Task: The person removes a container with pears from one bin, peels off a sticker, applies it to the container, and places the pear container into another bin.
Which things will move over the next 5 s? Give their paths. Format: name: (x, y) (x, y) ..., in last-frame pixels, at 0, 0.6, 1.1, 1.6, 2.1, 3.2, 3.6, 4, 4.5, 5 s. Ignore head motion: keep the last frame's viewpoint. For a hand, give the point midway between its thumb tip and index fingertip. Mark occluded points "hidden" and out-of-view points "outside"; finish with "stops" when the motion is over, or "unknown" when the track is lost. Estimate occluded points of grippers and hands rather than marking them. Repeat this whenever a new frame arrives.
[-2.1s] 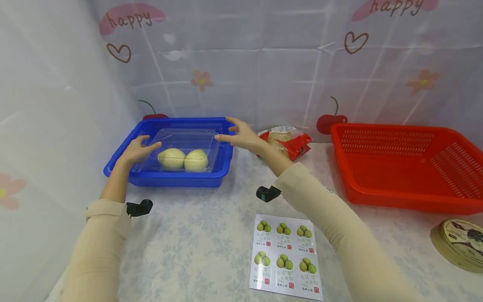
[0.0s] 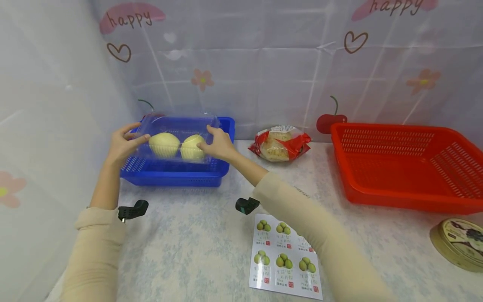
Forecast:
clear plastic container of pears: (179, 139) (183, 128) (194, 126) (211, 126) (227, 128) (276, 149) (285, 157) (287, 165) (285, 174) (284, 177)
left hand: (146, 129) (147, 120) (160, 119) (175, 122) (192, 125) (236, 147) (245, 157) (250, 166) (251, 174) (250, 177)
right hand: (205, 134) (215, 123) (231, 121) (249, 124) (267, 128) (319, 149) (328, 157) (329, 166) (325, 175) (322, 179)

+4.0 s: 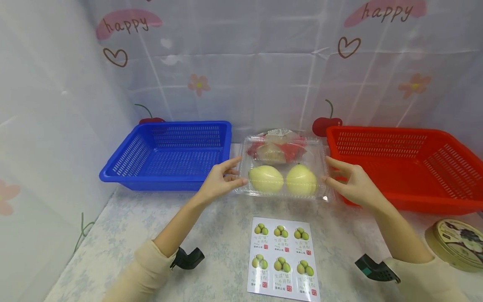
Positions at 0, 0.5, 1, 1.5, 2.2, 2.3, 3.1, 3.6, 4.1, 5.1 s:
clear plastic container of pears: (284, 168) (282, 177) (281, 180) (280, 181) (281, 186) stops
left hand: (247, 169) (248, 177) (248, 180) (248, 181) (247, 185) (247, 186) (246, 189) (235, 208) (252, 237) (256, 235)
right hand: (325, 169) (321, 177) (318, 181) (317, 182) (317, 186) (317, 187) (317, 190) (328, 202) (327, 231) (312, 232)

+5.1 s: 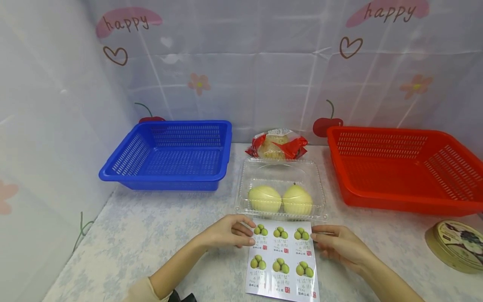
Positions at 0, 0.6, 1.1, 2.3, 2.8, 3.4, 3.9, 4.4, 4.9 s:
sheet of pear stickers: (281, 258) (281, 259) (281, 260) (277, 249) (277, 249) (277, 247) (277, 248) (274, 247) (278, 247)
pear label sticker: (303, 242) (302, 242) (304, 248) (291, 224) (290, 224) (290, 221) (293, 227) (295, 224) (298, 218)
left hand: (256, 236) (265, 236) (278, 233) (284, 211) (284, 210) (280, 207) (278, 204) (281, 204) (290, 206)
right hand: (312, 233) (308, 237) (300, 245) (294, 216) (293, 217) (296, 219) (300, 229) (309, 222) (313, 217)

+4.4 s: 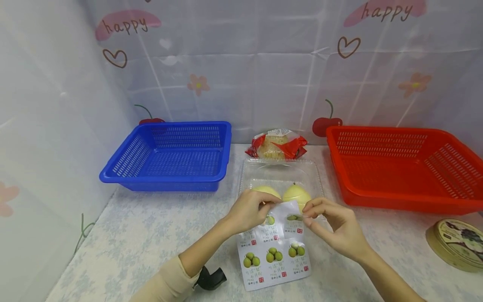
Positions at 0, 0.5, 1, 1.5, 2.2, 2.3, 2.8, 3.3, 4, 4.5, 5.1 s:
sheet of pear stickers: (274, 247) (278, 247) (278, 246) (279, 251) stops
pear label sticker: (294, 223) (298, 218) (299, 204) (297, 198) (297, 193) (296, 192) (295, 189) (288, 170) (281, 166) (281, 170) (281, 174)
left hand: (281, 204) (290, 205) (286, 203) (286, 224) (291, 244) (291, 244) (291, 236) (273, 163) (277, 159) (276, 163) (276, 166)
right hand: (308, 221) (312, 216) (314, 204) (312, 197) (311, 193) (311, 191) (309, 188) (301, 168) (291, 162) (289, 164) (289, 167)

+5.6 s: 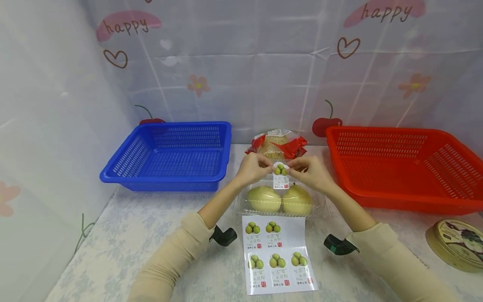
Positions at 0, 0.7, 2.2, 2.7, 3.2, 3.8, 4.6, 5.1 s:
left hand: (275, 169) (276, 171) (276, 170) (275, 173) (274, 176) (274, 176) (278, 182) (280, 183)
right hand: (289, 170) (290, 173) (288, 170) (288, 173) (288, 174) (288, 176) (288, 177) (283, 184)

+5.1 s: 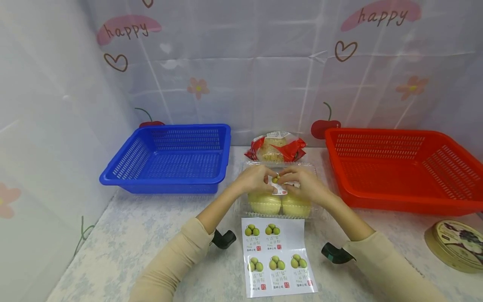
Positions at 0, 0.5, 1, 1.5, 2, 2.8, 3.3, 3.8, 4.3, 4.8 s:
clear plastic container of pears: (279, 193) (279, 193) (279, 193) (279, 193) (279, 193) (281, 190) (282, 181) (284, 169) (295, 159) (314, 149)
pear label sticker: (278, 184) (277, 184) (278, 184) (279, 183) (279, 183) (280, 182) (282, 173) (283, 163) (295, 151) (314, 140)
left hand: (279, 184) (278, 185) (276, 186) (270, 186) (253, 185) (248, 185) (248, 175) (247, 164) (257, 153) (274, 144)
right hand: (282, 185) (282, 188) (287, 190) (304, 183) (314, 179) (318, 185) (321, 172) (324, 161) (336, 148) (357, 139)

